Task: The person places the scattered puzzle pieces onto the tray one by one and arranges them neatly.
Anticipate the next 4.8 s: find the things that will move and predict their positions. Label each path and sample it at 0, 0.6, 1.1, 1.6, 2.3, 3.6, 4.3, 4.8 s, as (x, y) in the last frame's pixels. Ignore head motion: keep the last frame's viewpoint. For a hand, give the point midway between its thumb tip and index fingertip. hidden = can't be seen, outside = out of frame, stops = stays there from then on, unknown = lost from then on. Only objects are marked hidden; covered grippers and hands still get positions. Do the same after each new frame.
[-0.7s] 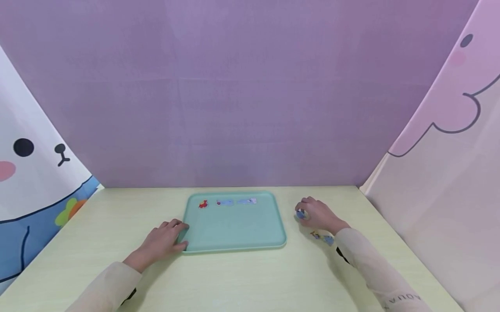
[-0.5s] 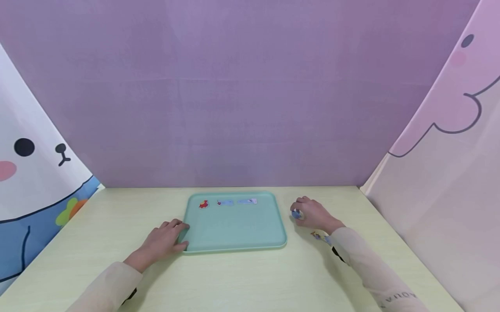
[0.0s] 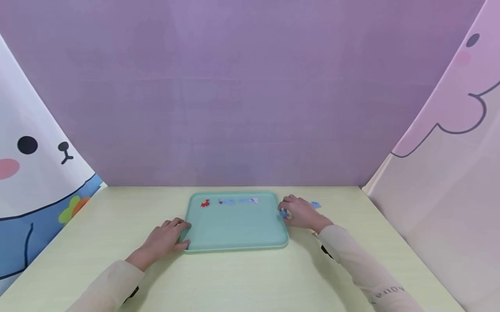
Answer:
small blue dress puzzle piece: (284, 214) (263, 216) (242, 217) (227, 218) (209, 216) (201, 214) stops
right hand: (280, 216) (259, 217) (239, 219) (223, 220) (205, 218) (196, 218) (199, 218) (206, 220)

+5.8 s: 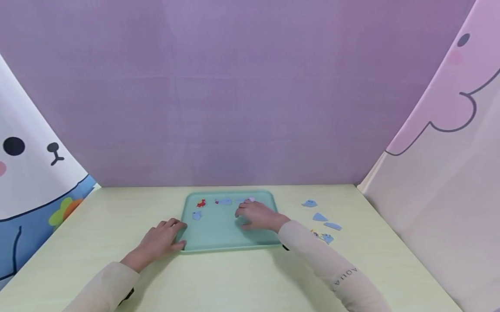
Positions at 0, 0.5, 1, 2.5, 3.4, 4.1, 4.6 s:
blonde princess puzzle piece: (323, 237) hidden hidden (320, 235) (321, 235) (312, 232) (296, 228)
right hand: (237, 223) (259, 224) (279, 227) (319, 238) (319, 238) (310, 233) (294, 229)

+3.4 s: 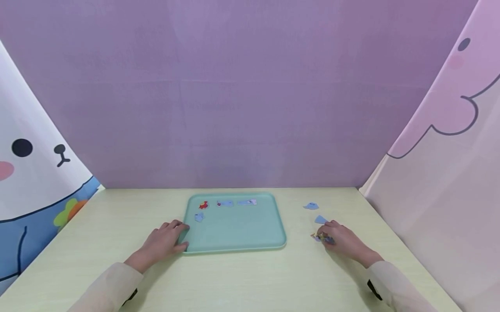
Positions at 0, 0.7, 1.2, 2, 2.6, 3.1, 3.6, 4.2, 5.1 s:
blonde princess puzzle piece: (323, 237) (314, 234) (298, 230) (267, 225) (248, 222) (236, 219) (225, 214) (219, 214) (219, 213)
right hand: (321, 240) (312, 236) (296, 231) (266, 226) (247, 222) (234, 220) (223, 216) (218, 215) (219, 214)

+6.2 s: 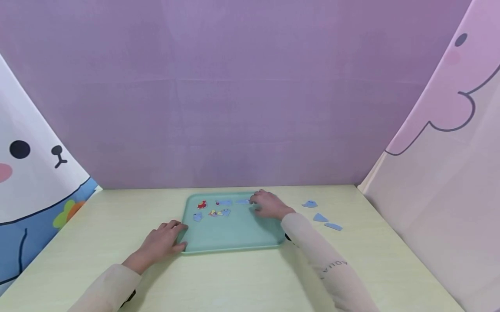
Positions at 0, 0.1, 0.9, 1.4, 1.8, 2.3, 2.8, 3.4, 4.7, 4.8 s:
right hand: (251, 208) (254, 208) (283, 204) (299, 205) (305, 206) stops

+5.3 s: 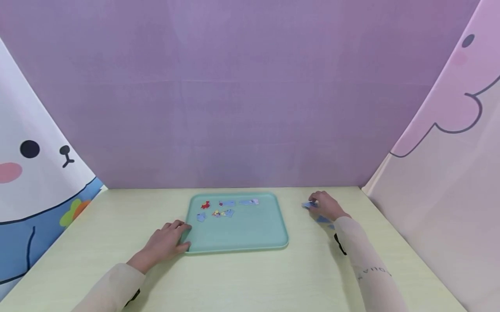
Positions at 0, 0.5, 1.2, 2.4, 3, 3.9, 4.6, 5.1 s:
blue ruffled skirt puzzle piece: (310, 205) (299, 205) (285, 208) (256, 210) (249, 211) stops
right hand: (308, 206) (296, 206) (282, 209) (252, 212) (246, 213) (247, 213) (266, 213) (283, 217)

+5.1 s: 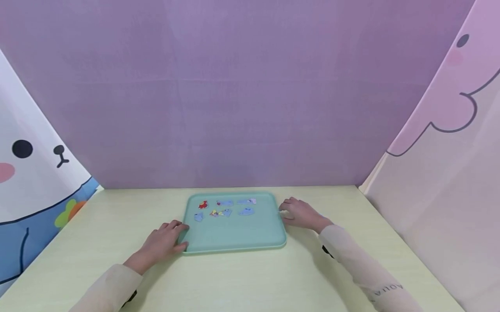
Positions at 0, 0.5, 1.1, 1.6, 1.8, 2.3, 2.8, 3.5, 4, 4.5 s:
right hand: (280, 216) (297, 220) (317, 223) (322, 222) (322, 221) (320, 220) (319, 219) stops

